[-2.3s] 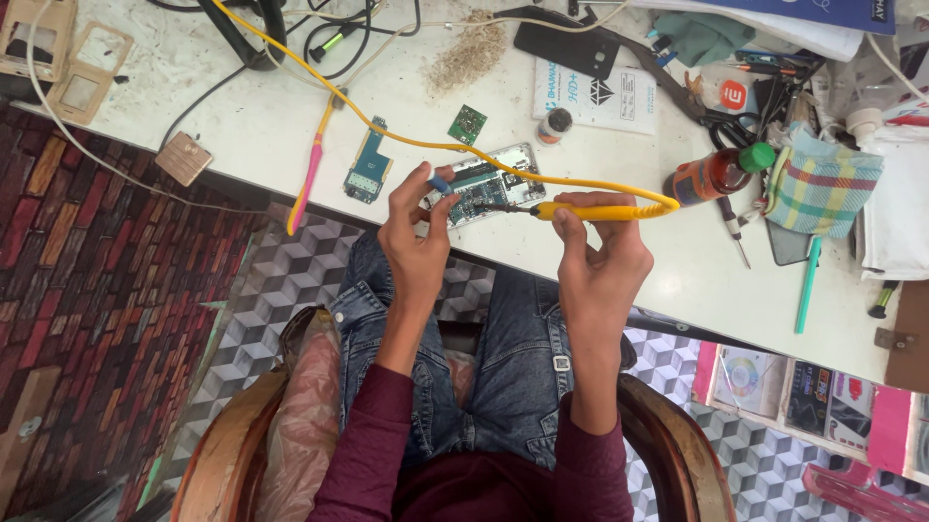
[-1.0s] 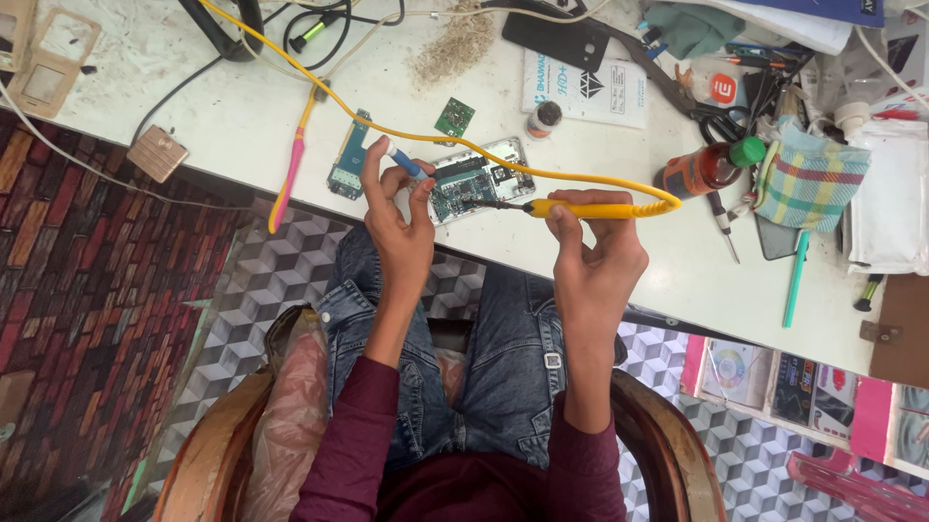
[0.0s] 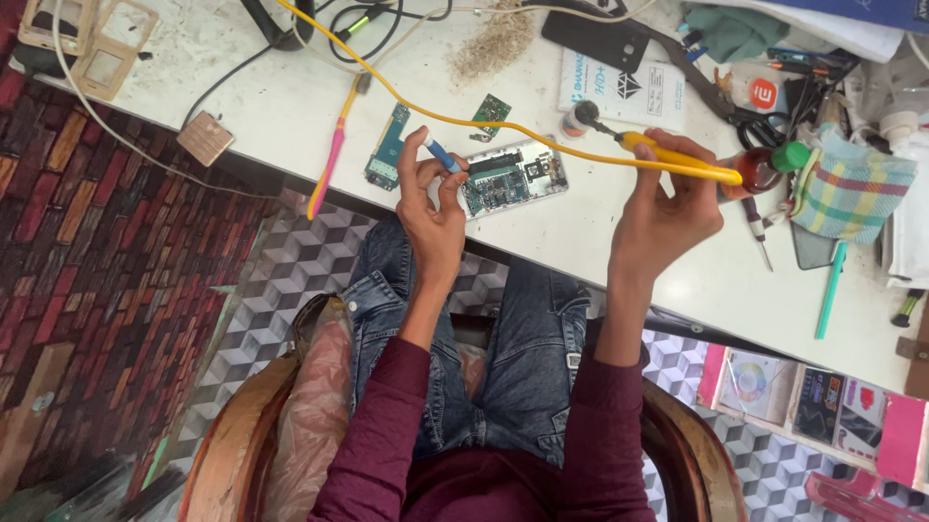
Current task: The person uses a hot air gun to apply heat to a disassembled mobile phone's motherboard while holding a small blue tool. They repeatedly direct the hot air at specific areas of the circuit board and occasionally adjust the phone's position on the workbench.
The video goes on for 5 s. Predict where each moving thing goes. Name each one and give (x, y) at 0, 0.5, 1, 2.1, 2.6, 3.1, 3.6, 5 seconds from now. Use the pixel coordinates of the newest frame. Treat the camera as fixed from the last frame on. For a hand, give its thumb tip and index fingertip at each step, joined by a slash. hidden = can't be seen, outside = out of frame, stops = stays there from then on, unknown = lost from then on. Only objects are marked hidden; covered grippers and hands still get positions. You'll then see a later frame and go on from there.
yellow soldering iron: (665, 155) (676, 156) (687, 158) (666, 199) (639, 200) (626, 199) stops
right hand: (644, 145)/(662, 136) (656, 144)/(676, 136) (678, 156)/(695, 140) (668, 188)/(678, 185) (634, 186)/(651, 185) (618, 185)/(634, 183) (622, 198)/(644, 185) (613, 191)/(640, 182)

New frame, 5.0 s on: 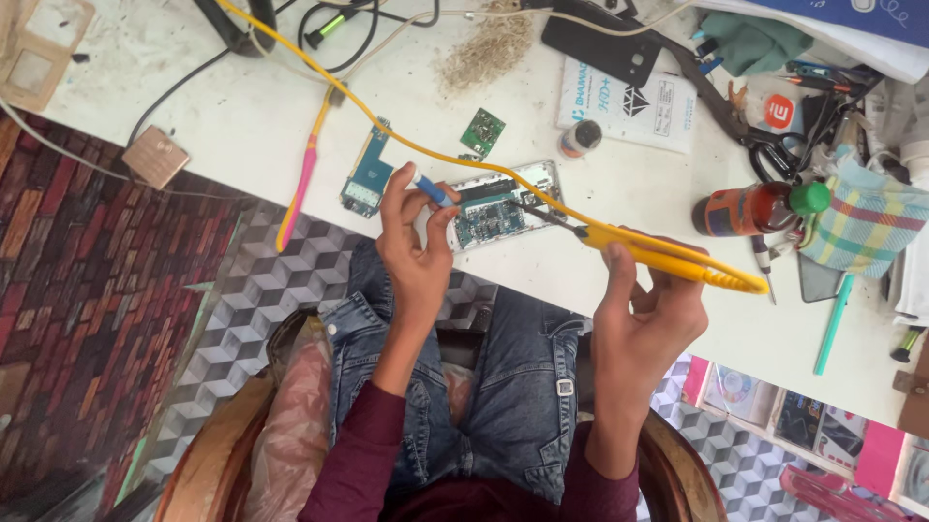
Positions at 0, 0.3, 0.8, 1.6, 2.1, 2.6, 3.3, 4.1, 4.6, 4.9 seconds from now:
yellow soldering iron: (639, 251) (620, 263) (610, 285) (623, 269) (621, 263) (612, 281) (624, 277) (630, 269) (633, 276) (621, 279)
small blue syringe tool: (433, 191) (434, 196) (434, 206) (439, 196) (441, 197) (442, 196) (450, 86) (608, 105) (493, 237) (508, 375)
small round jar with dark contents: (581, 139) (581, 139) (581, 139) (581, 139) (581, 139) (581, 139) (581, 139) (599, 140) (535, 234) (549, 343)
left hand: (441, 206)/(408, 161) (445, 212)/(413, 170) (445, 219)/(409, 182) (449, 215)/(415, 172) (450, 213)/(420, 166) (453, 215)/(421, 165) (477, 117)/(444, 53) (595, 159)/(637, 82) (553, 267)/(573, 197) (540, 386)/(571, 323)
right hand: (618, 244)/(649, 236) (605, 259)/(623, 249) (592, 286)/(619, 275) (603, 272)/(627, 258) (607, 261)/(619, 247) (604, 280)/(618, 265) (612, 274)/(627, 267) (615, 272)/(633, 261) (616, 272)/(628, 263) (605, 277)/(614, 267)

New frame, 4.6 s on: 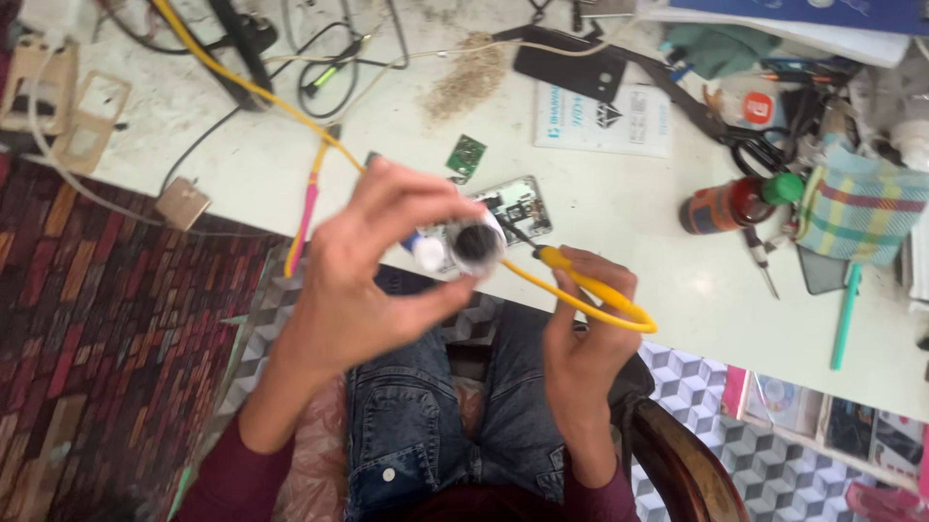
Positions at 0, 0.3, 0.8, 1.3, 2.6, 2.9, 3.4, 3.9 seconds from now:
small blue syringe tool: (418, 246) (431, 362) (425, 390) (464, 424) (482, 497) (485, 504) (457, 468) (570, 136)
small round jar with dark contents: (473, 244) (484, 339) (482, 374) (513, 408) (551, 484) (551, 487) (519, 455) (590, 158)
left hand: (480, 269)/(477, 208) (467, 373)/(472, 313) (468, 419)/(466, 355) (486, 452)/(500, 388) (514, 513)/(540, 467) (508, 509)/(544, 479) (505, 483)/(523, 434) (579, 185)/(585, 141)

